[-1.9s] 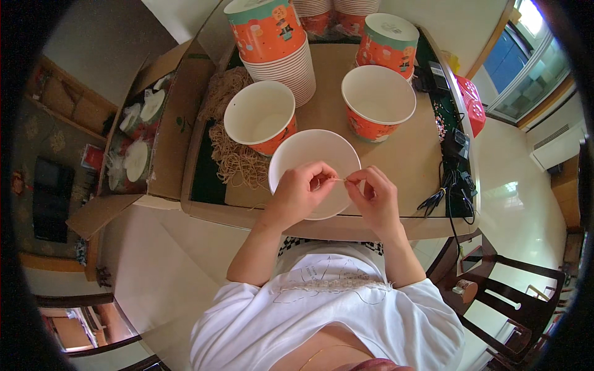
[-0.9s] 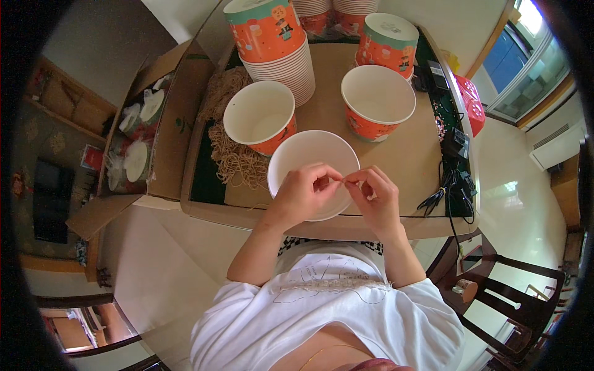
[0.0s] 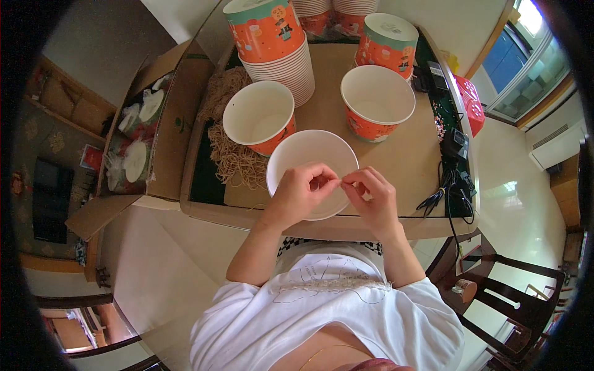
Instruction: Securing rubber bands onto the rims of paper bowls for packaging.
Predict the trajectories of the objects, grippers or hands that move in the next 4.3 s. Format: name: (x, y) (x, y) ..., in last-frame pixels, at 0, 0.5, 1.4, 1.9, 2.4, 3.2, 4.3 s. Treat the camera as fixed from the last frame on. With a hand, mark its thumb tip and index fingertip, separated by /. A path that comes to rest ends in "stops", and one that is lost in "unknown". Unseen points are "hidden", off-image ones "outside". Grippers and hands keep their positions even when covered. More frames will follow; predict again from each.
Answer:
orange paper bowl with white interior: (313, 173) (312, 172) (322, 188) (333, 189) (347, 186) (341, 199) (361, 174)
piece of tan twine: (341, 180) (339, 189) (334, 173) (339, 166) (329, 156) (331, 177) (346, 182)
left hand: (337, 183)/(333, 182) (332, 193)/(328, 194) (315, 157)/(309, 155) (317, 168)/(315, 170) (292, 157)/(298, 166) (308, 184)/(315, 161) (335, 126)/(336, 127)
right hand: (348, 186)/(348, 181) (344, 188)/(343, 183) (361, 186)/(364, 181) (367, 166)/(369, 157) (372, 155)/(373, 140) (326, 212)/(325, 201) (349, 242)/(349, 232)

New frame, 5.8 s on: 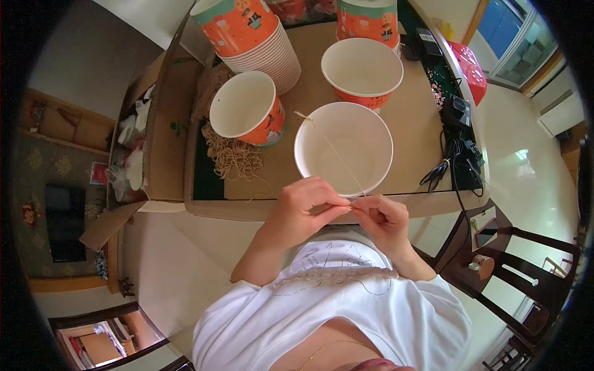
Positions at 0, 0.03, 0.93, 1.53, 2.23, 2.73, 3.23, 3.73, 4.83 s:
orange paper bowl with white interior: (343, 150) (343, 150) (343, 150) (329, 145) (330, 148) stops
piece of tan twine: (339, 159) (338, 159) (331, 158) (309, 161) stops
left hand: (345, 208)/(343, 203) (345, 208)/(342, 204) (352, 197)/(353, 180) (330, 184)/(334, 174) (333, 186)/(330, 179) (334, 183)/(332, 175) (335, 185)/(333, 175) (337, 187)/(335, 178) (342, 188)/(339, 179)
right hand: (356, 211)/(355, 206) (356, 211)/(355, 207) (361, 212)/(364, 210) (348, 185)/(355, 181) (346, 185)/(352, 180) (347, 184)/(352, 180) (346, 192)/(349, 188) (347, 188)/(354, 185) (349, 187)/(355, 185)

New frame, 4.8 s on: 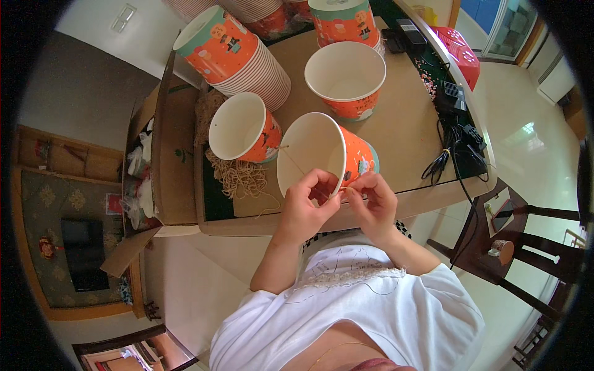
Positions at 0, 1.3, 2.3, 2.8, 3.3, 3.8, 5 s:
orange paper bowl with white interior: (324, 158) (322, 160) (318, 158) (313, 165) (307, 166) (303, 162) (298, 163)
piece of tan twine: (305, 172) (306, 175) (302, 176) (301, 181) (302, 182) (304, 168) (309, 184)
left hand: (339, 194)/(336, 186) (343, 196)/(339, 187) (336, 190)/(330, 182) (338, 192)/(334, 186) (339, 181)/(338, 178) (326, 162)/(325, 163) (341, 190)/(337, 187)
right hand: (346, 192)/(352, 190) (345, 189)/(350, 186) (342, 186)/(351, 184) (344, 188)/(353, 184) (350, 186)/(352, 180) (343, 164)/(340, 153) (356, 189)/(351, 173)

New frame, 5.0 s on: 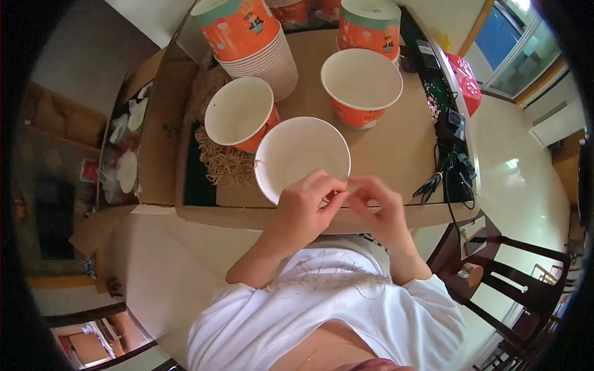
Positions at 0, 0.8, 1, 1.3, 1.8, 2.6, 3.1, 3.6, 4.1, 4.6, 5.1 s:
piece of tan twine: (311, 185) (319, 196) (315, 200) (312, 194) (304, 186) (297, 180) stops
left hand: (342, 196)/(339, 193) (339, 229)/(337, 226) (340, 209)/(338, 190) (339, 200)/(338, 193) (323, 194)/(323, 186) (335, 195)/(327, 197) (337, 196)/(332, 198) (344, 202)/(347, 184) (338, 194)/(334, 199) (332, 193)/(329, 197) (336, 191)/(328, 198)
right hand: (353, 197)/(352, 181) (375, 184)/(368, 167) (369, 188)/(357, 172) (356, 195)/(347, 177) (350, 198)/(352, 197) (349, 202)/(350, 201) (348, 202)/(347, 197) (354, 195)/(353, 193) (350, 199)/(351, 191) (345, 199)/(345, 194) (346, 198)/(346, 195)

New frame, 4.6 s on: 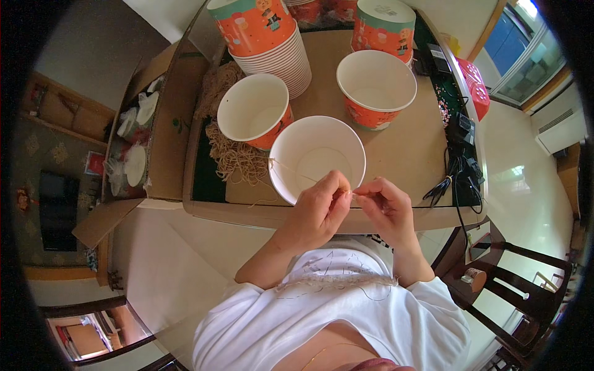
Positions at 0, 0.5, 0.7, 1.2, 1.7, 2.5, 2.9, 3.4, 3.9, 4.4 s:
orange paper bowl with white interior: (317, 160) (317, 160) (317, 160) (317, 160) (313, 156) (300, 158) (304, 159) (306, 161) (316, 162) (315, 161)
piece of tan twine: (311, 179) (313, 180) (313, 180) (312, 178) (315, 179) (309, 181) (314, 185) (316, 188) (320, 179) (318, 165)
left hand: (347, 192)/(343, 196) (351, 191)/(342, 198) (351, 191)/(342, 197) (351, 189)/(353, 168) (354, 182)/(353, 163) (324, 181)/(325, 166) (328, 187)/(332, 167) (330, 191)/(335, 168) (349, 184)/(354, 175) (347, 166)/(344, 164)
right hand: (358, 199)/(358, 194) (359, 198)/(360, 195) (359, 198)/(360, 196) (368, 187)/(371, 189) (370, 180)/(373, 182) (342, 177)/(342, 175) (345, 177)/(345, 174) (347, 178)/(346, 175) (359, 183)/(359, 180) (367, 173)/(368, 168)

